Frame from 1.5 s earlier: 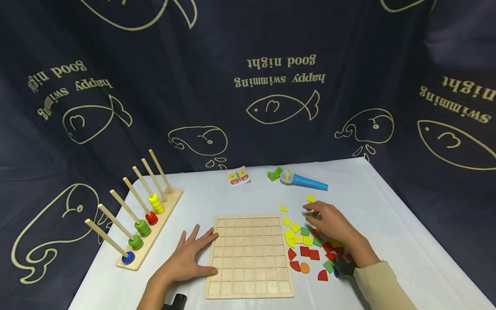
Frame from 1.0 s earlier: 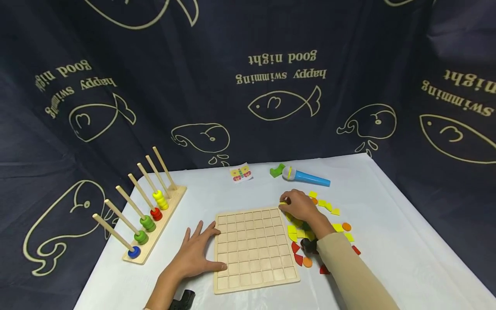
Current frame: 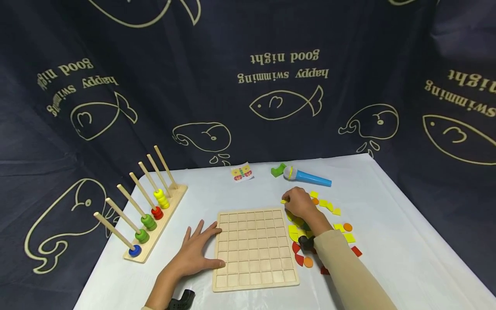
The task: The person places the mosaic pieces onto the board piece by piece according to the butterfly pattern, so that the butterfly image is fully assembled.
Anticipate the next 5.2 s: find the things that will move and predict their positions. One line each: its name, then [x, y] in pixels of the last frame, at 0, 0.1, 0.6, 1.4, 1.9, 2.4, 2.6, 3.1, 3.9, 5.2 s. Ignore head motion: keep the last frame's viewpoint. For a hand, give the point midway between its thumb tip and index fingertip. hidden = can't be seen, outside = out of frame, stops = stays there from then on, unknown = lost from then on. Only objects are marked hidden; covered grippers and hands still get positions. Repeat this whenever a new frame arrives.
yellow quarter-circle tile: [284, 201] [284, 202] [272, 203] [236, 220] [224, 227] stops
right hand: [285, 203] [285, 203] [273, 204] [238, 220] [224, 227] [229, 226] [238, 221] [267, 210] [295, 218] [291, 221]

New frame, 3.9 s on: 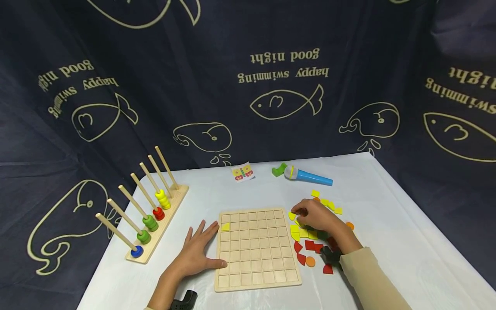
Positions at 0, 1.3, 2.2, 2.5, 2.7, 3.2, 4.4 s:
yellow square tile: [297, 220] [293, 219] [263, 215] [254, 217] [249, 219] [237, 224] [235, 225]
right hand: [296, 217] [292, 221] [263, 217] [254, 219] [249, 220] [238, 226] [253, 215]

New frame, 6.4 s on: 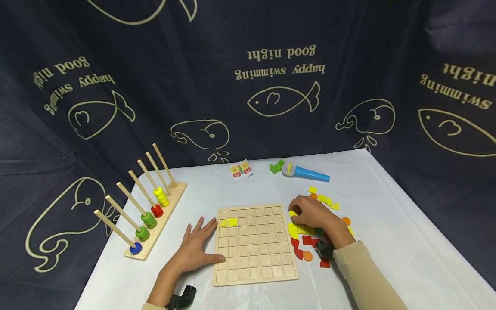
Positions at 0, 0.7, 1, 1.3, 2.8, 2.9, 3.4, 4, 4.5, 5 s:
yellow quarter-circle tile: [292, 214] [274, 212] [266, 213] [259, 215] [241, 222] stops
right hand: [292, 217] [273, 215] [265, 216] [258, 219] [244, 221] [246, 217] [273, 203] [306, 192] [312, 198] [309, 201]

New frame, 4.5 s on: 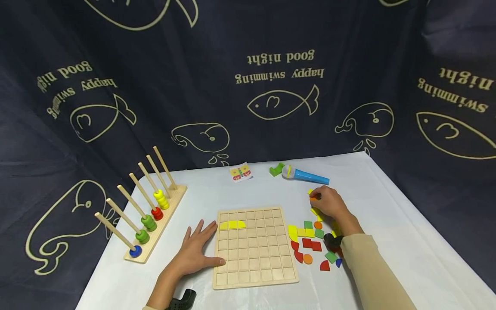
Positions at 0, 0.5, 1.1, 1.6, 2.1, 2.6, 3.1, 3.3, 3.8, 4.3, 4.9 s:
orange round tile: [313, 199] [311, 202] [306, 202] [290, 204] [277, 209] [266, 213] [255, 218] [252, 222] stops
right hand: [312, 200] [309, 204] [304, 203] [289, 205] [276, 212] [265, 216] [253, 221] [249, 225] [250, 225] [266, 214] [299, 199]

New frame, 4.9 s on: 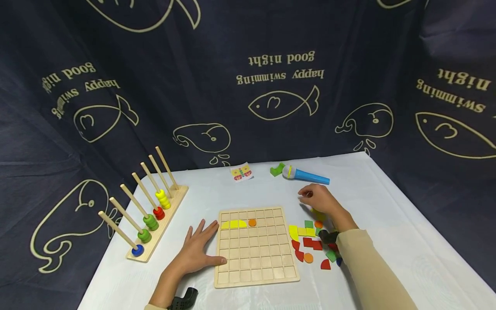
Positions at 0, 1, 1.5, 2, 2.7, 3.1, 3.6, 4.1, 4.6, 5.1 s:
yellow quarter-circle tile: [326, 207] [326, 207] [326, 207] [328, 209] [322, 210] [310, 209] [288, 213] [272, 216] [264, 218] [261, 222]
right hand: [300, 198] [320, 205] [332, 210] [329, 211] [320, 213] [310, 213] [288, 216] [271, 219] [264, 222] [259, 226]

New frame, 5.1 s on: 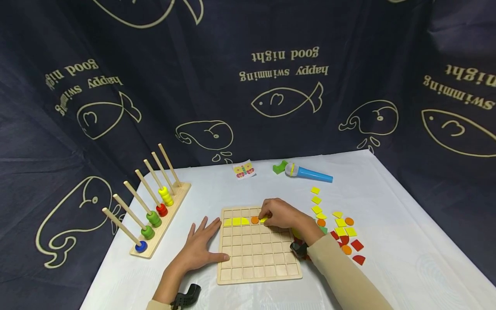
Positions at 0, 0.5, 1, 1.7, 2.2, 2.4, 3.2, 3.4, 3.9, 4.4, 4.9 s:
yellow square tile: [315, 190] [315, 190] [315, 190] [315, 192] [315, 193] [315, 195] [300, 203] [292, 206] [277, 216] [272, 220] [272, 219]
right hand: [262, 224] [262, 223] [274, 214] [309, 188] [311, 197] [311, 199] [299, 206] [292, 208] [276, 218] [271, 221] [275, 217]

